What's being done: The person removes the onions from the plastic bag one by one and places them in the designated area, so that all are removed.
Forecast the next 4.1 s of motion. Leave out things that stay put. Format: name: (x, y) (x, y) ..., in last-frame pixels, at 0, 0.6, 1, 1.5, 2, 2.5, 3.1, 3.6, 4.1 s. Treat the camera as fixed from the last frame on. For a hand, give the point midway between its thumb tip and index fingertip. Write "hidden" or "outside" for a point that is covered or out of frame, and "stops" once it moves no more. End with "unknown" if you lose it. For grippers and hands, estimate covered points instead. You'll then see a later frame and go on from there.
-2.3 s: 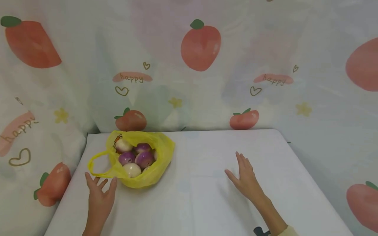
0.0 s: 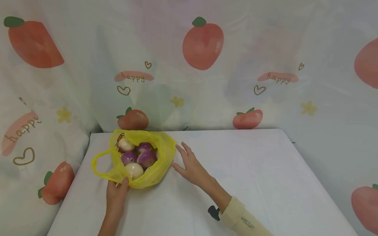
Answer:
left hand: (131, 173) (133, 176) (138, 178) (136, 178) (136, 177) (137, 179) stops
right hand: (181, 154) (169, 155) (160, 157) (149, 164) (149, 175) (149, 177) (154, 176) (158, 172) (161, 171)

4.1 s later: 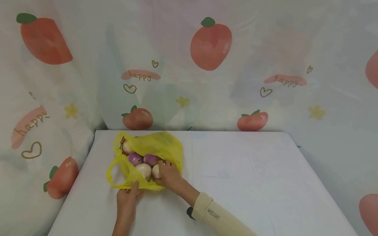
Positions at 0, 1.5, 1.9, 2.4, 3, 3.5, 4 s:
white and purple onion: (159, 171) (169, 160) (176, 158) (187, 156) (197, 152) (204, 155) (208, 155)
right hand: (165, 171) (171, 160) (179, 158) (190, 154) (203, 150) (211, 154) (216, 154)

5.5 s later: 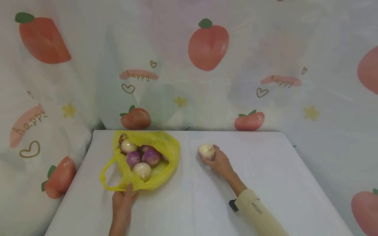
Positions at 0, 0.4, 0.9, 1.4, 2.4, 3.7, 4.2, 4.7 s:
right hand: (214, 152) (211, 153) (209, 151) (210, 151) (208, 144) (150, 167) (149, 171) (149, 171)

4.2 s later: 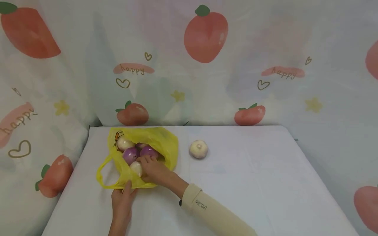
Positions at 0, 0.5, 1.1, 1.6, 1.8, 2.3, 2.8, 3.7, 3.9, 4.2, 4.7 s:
white and purple onion: (137, 168) (138, 169) (143, 165) (154, 153) (159, 159) (176, 156) (191, 155) (216, 149) (220, 148) stops
right hand: (147, 169) (146, 169) (149, 163) (163, 150) (166, 155) (185, 155) (200, 155) (225, 150) (230, 148) stops

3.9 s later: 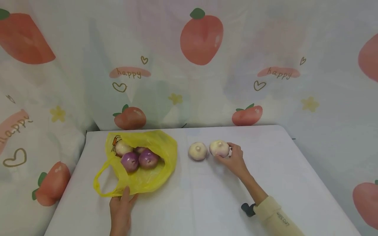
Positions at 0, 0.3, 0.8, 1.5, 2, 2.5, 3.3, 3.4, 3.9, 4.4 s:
right hand: (228, 149) (230, 149) (229, 149) (229, 150) (230, 149) (225, 144) (192, 139) (187, 139) (171, 145) (157, 149)

